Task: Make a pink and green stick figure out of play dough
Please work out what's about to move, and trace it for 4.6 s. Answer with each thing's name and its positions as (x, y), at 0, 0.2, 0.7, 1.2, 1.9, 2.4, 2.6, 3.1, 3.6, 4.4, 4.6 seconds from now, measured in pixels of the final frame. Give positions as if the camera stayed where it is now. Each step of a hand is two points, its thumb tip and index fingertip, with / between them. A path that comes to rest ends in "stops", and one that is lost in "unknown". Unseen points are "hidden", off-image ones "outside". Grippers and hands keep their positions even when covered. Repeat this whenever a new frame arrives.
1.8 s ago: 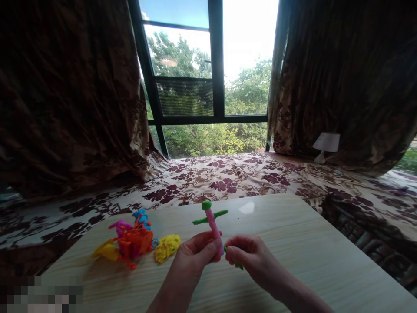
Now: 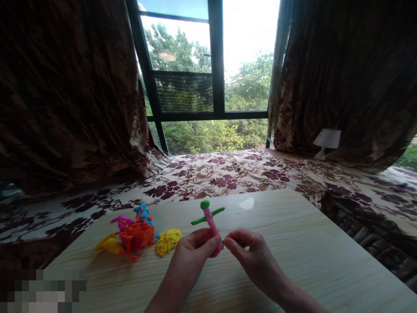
pink play dough body with green head and arms: (211, 223) (212, 223) (214, 225) (217, 224) (216, 223) (214, 223) (207, 221) (209, 226) (211, 227) (218, 223) (223, 220)
green play dough leg strip: (235, 257) (236, 260) (230, 267) (233, 266) (237, 263) (232, 249) (231, 245) (228, 242) (230, 249) (233, 263) (235, 258)
left hand: (223, 237)/(223, 234) (223, 237)/(222, 233) (223, 240)/(225, 233) (225, 242)/(228, 235) (223, 239)/(226, 233) (221, 238)/(224, 234) (217, 234)/(219, 232) (222, 235)/(222, 235) (224, 237)/(225, 238) (211, 232)/(216, 228) (184, 253)/(187, 256)
right hand: (229, 240)/(226, 250) (226, 242)/(225, 251) (227, 246)/(220, 253) (226, 250)/(221, 254) (228, 245)/(223, 260) (225, 243)/(220, 258) (226, 247)/(225, 243) (227, 249)/(229, 253) (229, 250)/(230, 259) (227, 242)/(220, 249) (230, 238)/(225, 246)

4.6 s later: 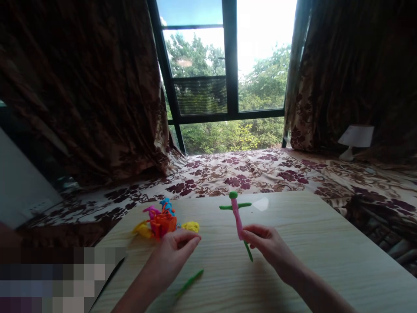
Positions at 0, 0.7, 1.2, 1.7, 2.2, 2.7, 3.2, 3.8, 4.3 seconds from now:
green play dough leg strip: (248, 250) (252, 245) (249, 249) (250, 250) (252, 242) (250, 245) (248, 247) (248, 247) (247, 251)
green play dough leg strip: (190, 283) (238, 244) (235, 250) (240, 245) (231, 243) (238, 234) (235, 240) (231, 248) (230, 248)
left hand: (203, 240)/(206, 244) (238, 233)/(240, 238) (238, 235)/(242, 242) (242, 248)/(239, 249) (236, 240)/(239, 241) (241, 238)/(243, 233) (239, 235)/(239, 237) (241, 234)/(242, 237) (239, 232)/(243, 235)
right hand: (243, 231)/(239, 238) (247, 230)/(241, 232) (243, 234)/(237, 234) (245, 232)/(240, 234) (247, 226)/(242, 228) (245, 229)/(241, 229) (245, 229)/(239, 231) stops

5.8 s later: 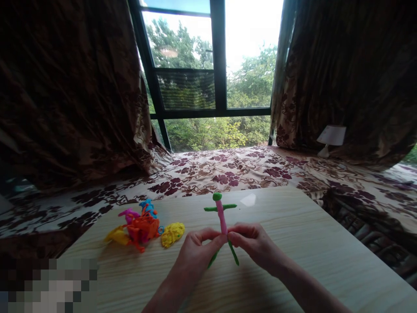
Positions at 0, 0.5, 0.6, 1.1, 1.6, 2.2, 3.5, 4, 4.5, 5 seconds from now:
pink play dough body with green head and arms: (222, 217) (216, 216) (216, 216) (226, 222) (230, 218) (231, 216) (235, 221) (234, 220) (231, 219) (224, 213)
green play dough leg strip: (233, 253) (230, 235) (231, 235) (236, 252) (235, 251) (235, 253) hidden hidden (235, 259) (231, 250)
green play dough leg strip: (214, 256) (218, 254) (218, 255) (218, 264) (216, 255) hidden hidden hidden hidden hidden
left hand: (226, 237)/(231, 233) (225, 233)/(230, 227) (226, 234)/(230, 227) (230, 239)/(233, 238) (225, 234)/(229, 253) (225, 233)/(227, 251) (224, 237)/(226, 240) (224, 239)/(226, 243) (230, 237)/(236, 241) (226, 233)/(230, 233)

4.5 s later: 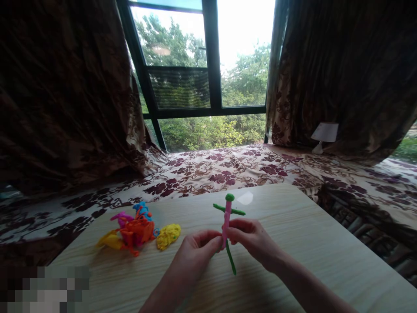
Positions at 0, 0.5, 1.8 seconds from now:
pink play dough body with green head and arms: (227, 218) (220, 213) (220, 212)
green play dough leg strip: (231, 259) (226, 250) (232, 246)
left hand: (226, 237)/(232, 241) (221, 233)/(226, 233) (221, 234)/(224, 224)

